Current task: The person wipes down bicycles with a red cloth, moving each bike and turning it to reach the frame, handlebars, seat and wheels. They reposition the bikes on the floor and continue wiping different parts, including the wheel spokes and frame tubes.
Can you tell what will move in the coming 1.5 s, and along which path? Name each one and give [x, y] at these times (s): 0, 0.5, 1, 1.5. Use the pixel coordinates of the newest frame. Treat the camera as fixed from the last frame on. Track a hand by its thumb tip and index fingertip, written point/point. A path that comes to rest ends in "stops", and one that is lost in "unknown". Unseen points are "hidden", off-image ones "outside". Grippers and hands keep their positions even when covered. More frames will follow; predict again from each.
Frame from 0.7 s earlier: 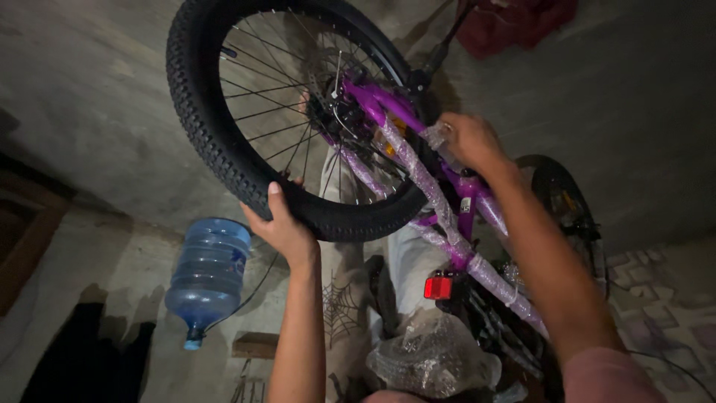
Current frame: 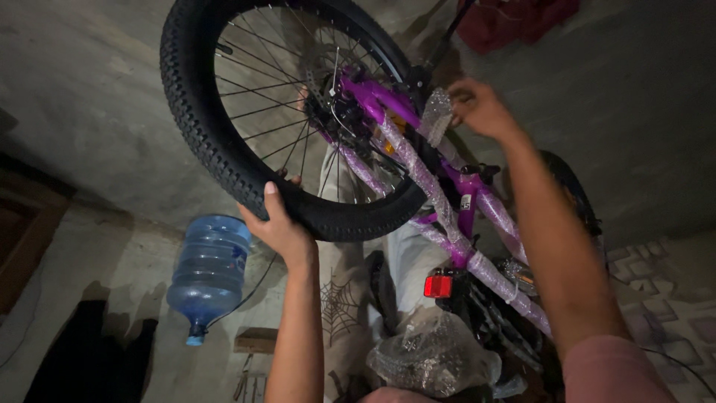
strip of bubble wrap: [436, 115] [423, 124] [410, 133] [437, 133]
left hand: [266, 185]/[256, 178] [264, 185]/[256, 178] [265, 185]/[257, 178] [427, 130]/[435, 93]
right hand: [451, 103]/[444, 87] [421, 143]/[441, 123] [420, 144]/[414, 130] [436, 121]/[428, 120]

